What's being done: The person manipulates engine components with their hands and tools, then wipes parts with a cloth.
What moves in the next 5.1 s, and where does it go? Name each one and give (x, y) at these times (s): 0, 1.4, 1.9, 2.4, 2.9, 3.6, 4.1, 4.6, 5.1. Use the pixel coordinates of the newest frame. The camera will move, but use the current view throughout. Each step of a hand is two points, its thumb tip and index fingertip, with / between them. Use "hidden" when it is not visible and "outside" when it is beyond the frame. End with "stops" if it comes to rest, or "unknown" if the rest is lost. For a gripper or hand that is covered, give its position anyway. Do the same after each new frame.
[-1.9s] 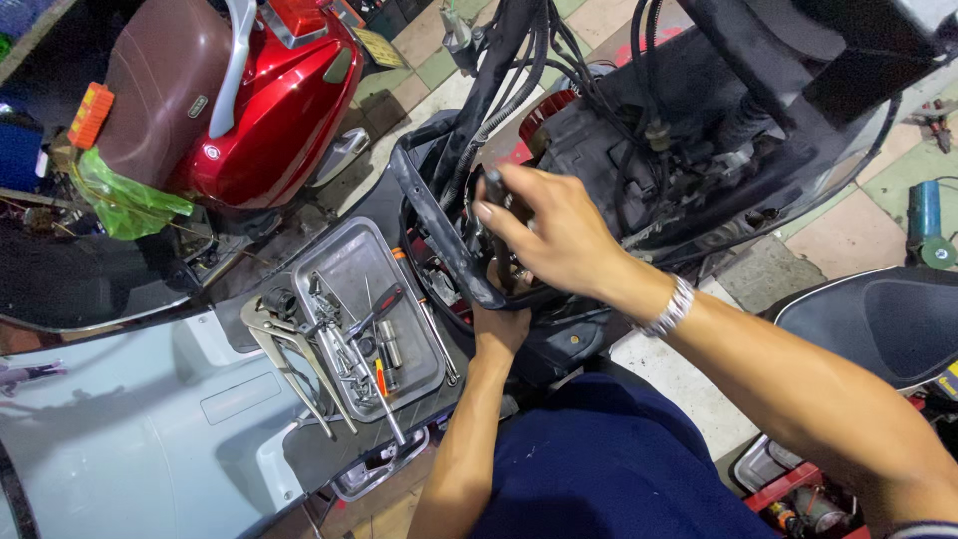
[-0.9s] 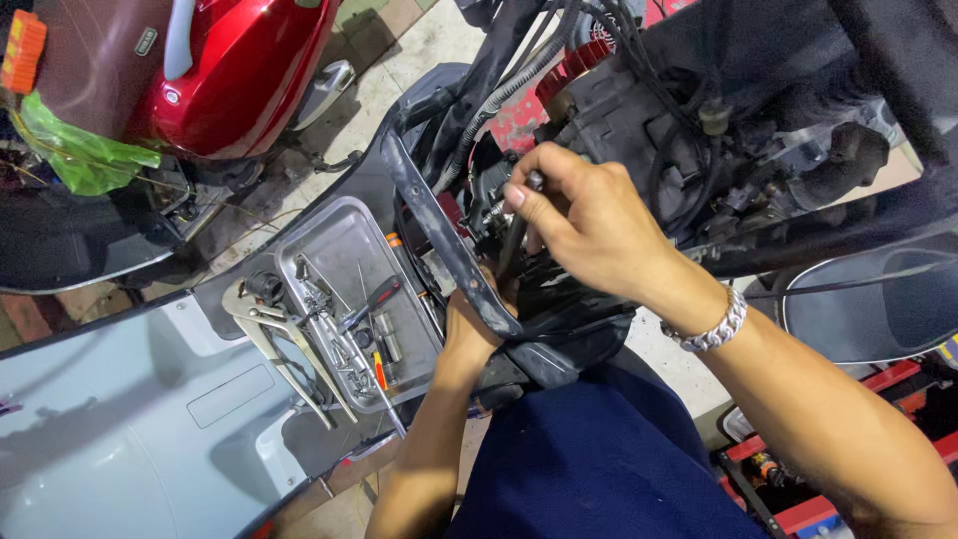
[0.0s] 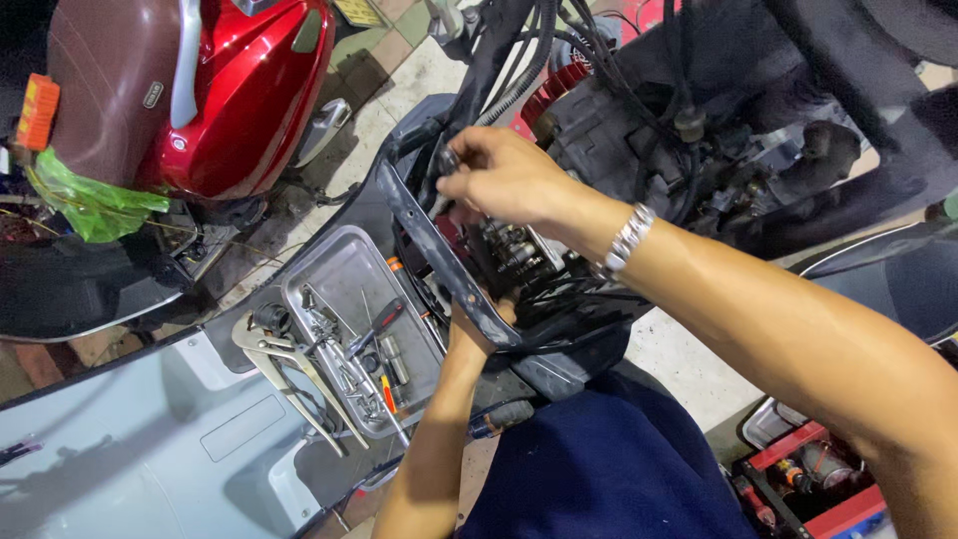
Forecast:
long dark metal wrench handle: (476, 232) (532, 286) (497, 258) (459, 229) (478, 250) (549, 310) (524, 290) (461, 231) (464, 234)
left hand: (515, 292)/(498, 305) (511, 295)/(501, 276) (515, 295)/(501, 294) (514, 287)/(504, 301) (527, 290)/(514, 300) (509, 278)/(520, 287) (521, 308)/(517, 310) (523, 283)/(518, 308) (519, 290)/(509, 299)
right hand: (442, 183)/(440, 169) (539, 293)/(536, 280) (482, 233)/(483, 219) (418, 169)/(429, 158) (453, 218)/(450, 197) (577, 343)/(566, 309) (524, 295)/(515, 272) (425, 186)/(417, 169) (427, 186)/(429, 179)

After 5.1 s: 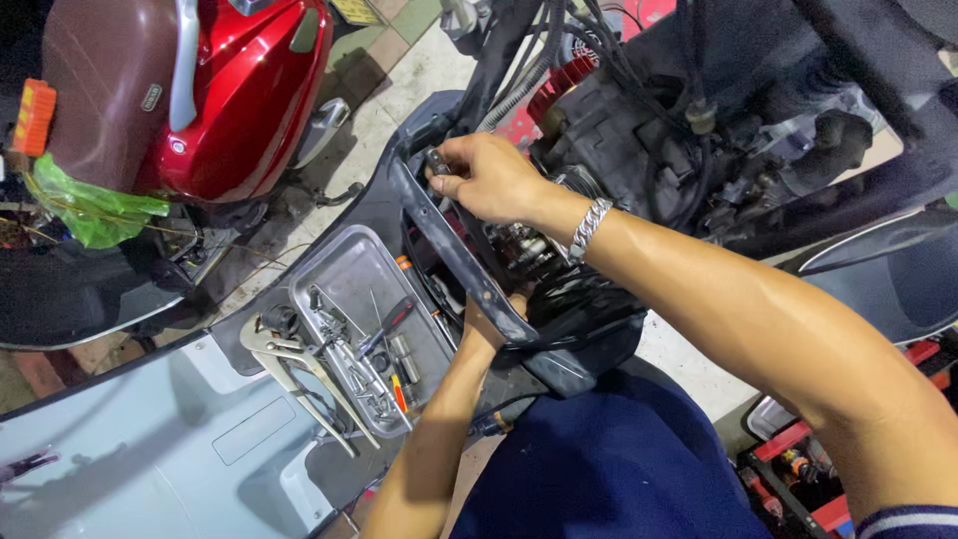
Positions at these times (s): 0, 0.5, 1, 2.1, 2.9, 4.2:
long dark metal wrench handle: (472, 232) (515, 266) (549, 298) (470, 229) (549, 287) (473, 231)
left hand: (527, 288)/(517, 297) (529, 289)/(519, 277) (527, 302)/(517, 284) stops
right hand: (436, 183)/(437, 176) (510, 251)/(506, 232) (570, 316)/(560, 291) (434, 183)/(428, 168) (560, 301)/(555, 281) (416, 171)/(431, 160)

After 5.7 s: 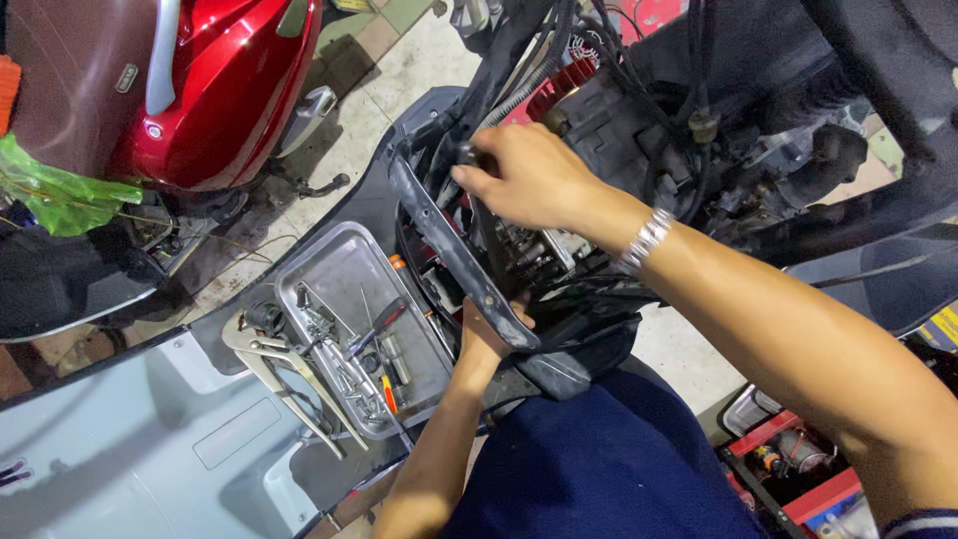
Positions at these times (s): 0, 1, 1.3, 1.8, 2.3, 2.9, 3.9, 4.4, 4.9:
long dark metal wrench handle: (486, 232) (475, 236) (478, 231) (508, 251) (485, 238) (533, 253) (557, 318) (483, 245) (475, 242)
left hand: (524, 300)/(514, 309) (535, 297)/(529, 302) (534, 297)/(520, 284) (549, 304)/(534, 267) (540, 291)/(525, 287) (538, 289)/(529, 272) (534, 281)/(518, 284) (531, 305)/(516, 314) (528, 306)/(511, 305)
right hand: (459, 175)/(475, 164) (434, 181)/(448, 166) (439, 185)/(453, 172) (481, 205)/(493, 182) (450, 191)/(469, 182) (532, 233)/(531, 218) (574, 327)/(571, 306) (455, 184)/(459, 170) (452, 186)/(452, 160)

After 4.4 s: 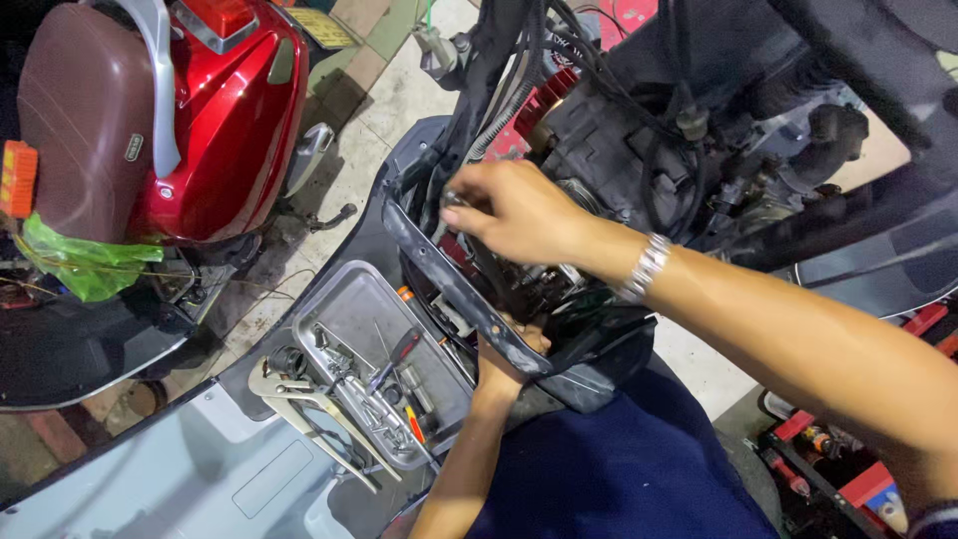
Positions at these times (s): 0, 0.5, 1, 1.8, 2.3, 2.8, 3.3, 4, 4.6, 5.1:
long dark metal wrench handle: (485, 264) (477, 260) (480, 258) (483, 263) (478, 265) (486, 266) (477, 258) (489, 258) (474, 254) (511, 262)
left hand: (543, 313)/(528, 324) (540, 313)/(523, 315) (544, 313)/(526, 320) (555, 310)/(545, 316) (540, 313)/(536, 332) (555, 308)/(542, 326) (556, 301)/(540, 316) (557, 291)/(546, 293) (550, 295)/(529, 316) (555, 299)/(523, 264)
right hand: (446, 213)/(448, 197) (445, 213)/(441, 185) (449, 216)/(439, 191) (443, 225)/(429, 197) (449, 237)/(434, 209) (454, 226)/(433, 199) (446, 214)/(450, 199) (465, 223)/(469, 208) (434, 219)/(442, 194) (491, 254)/(497, 230)

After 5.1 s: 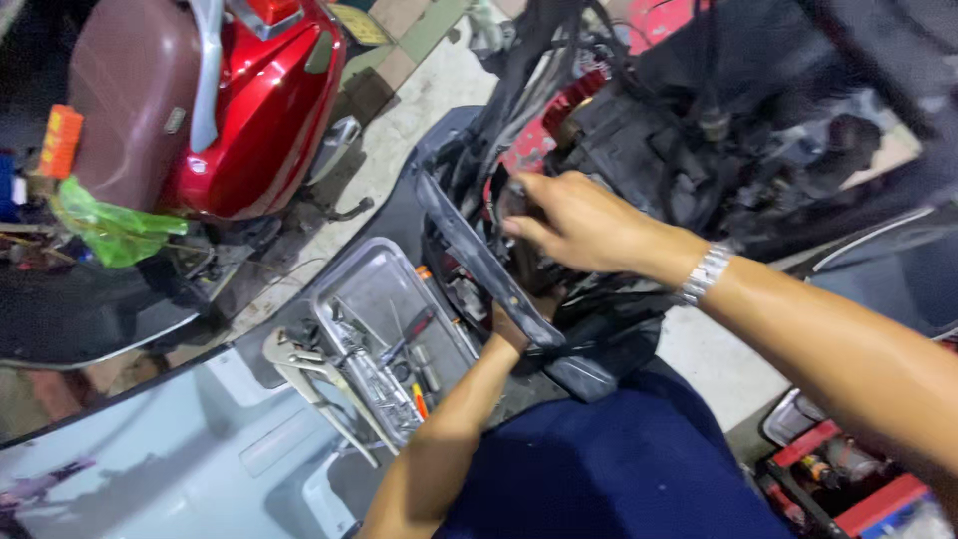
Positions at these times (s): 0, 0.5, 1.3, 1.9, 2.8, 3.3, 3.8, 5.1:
long dark metal wrench handle: (522, 247) (512, 239) (513, 252) (561, 204) (717, 342) (682, 417) (685, 476) (381, 328)
short socket extension with socket: hidden hidden hidden (520, 336) (501, 407) (467, 476) (440, 479) (517, 447)
left hand: (560, 293)/(533, 258) (559, 296)/(539, 244) (554, 297)/(542, 278) (510, 337)/(499, 338) (495, 391)/(502, 402) (428, 446)/(458, 460) (433, 456)/(431, 432) (448, 387)/(440, 382)
right hand: (506, 226)/(514, 205) (497, 209)/(504, 199) (486, 220)/(501, 202) (593, 143)/(584, 152) (788, 237)/(779, 239) (783, 333)/(755, 333) (792, 425)/(759, 423) (299, 298)/(311, 252)

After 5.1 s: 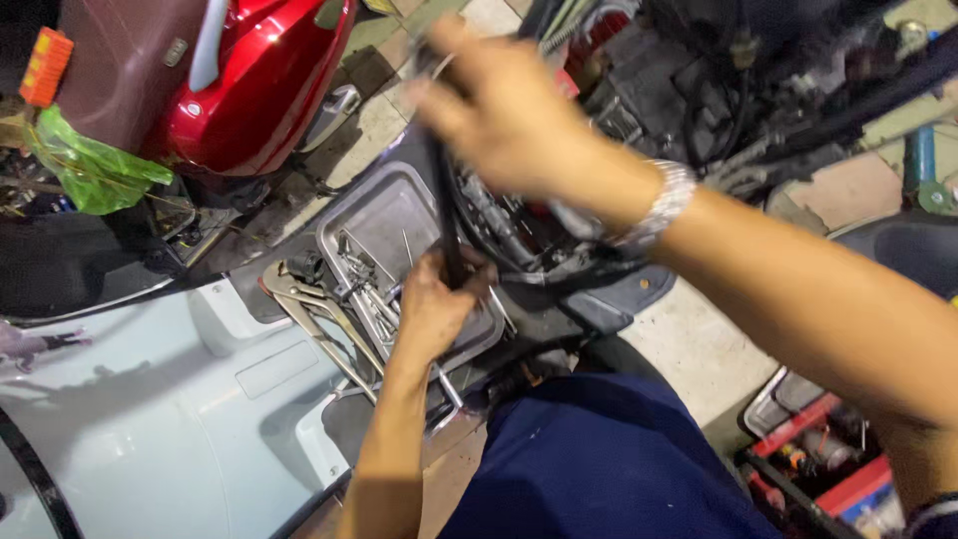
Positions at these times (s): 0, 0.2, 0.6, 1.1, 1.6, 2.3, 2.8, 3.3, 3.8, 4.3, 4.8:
long dark metal wrench handle: (443, 180) (453, 242) (459, 181) hidden hidden (517, 200) (516, 186) (513, 177) (517, 164) (530, 154) (543, 171)
short socket extension with socket: (553, 339) (567, 331) (541, 260) hidden hidden hidden hidden hidden hidden hidden hidden
left hand: (486, 277)/(477, 274) (526, 315)/(513, 310) (526, 255)/(512, 254) (555, 221)/(538, 224) (552, 240)/(544, 240) (559, 232)/(544, 227) (565, 231)/(549, 226) (565, 234)/(549, 228) (570, 227)/(551, 213) (565, 231)/(548, 204) (553, 245)/(537, 221)
right hand: (396, 85)/(412, 40) (404, 157)/(411, 138) (608, 36)/(604, 32) (492, 106)/(476, 91) (461, 171)/(467, 166) (477, 152)/(484, 150) (495, 150)/(496, 150) (505, 150)/(500, 150) (508, 142)/(510, 146) (531, 140)/(532, 137) (528, 68)/(537, 87)

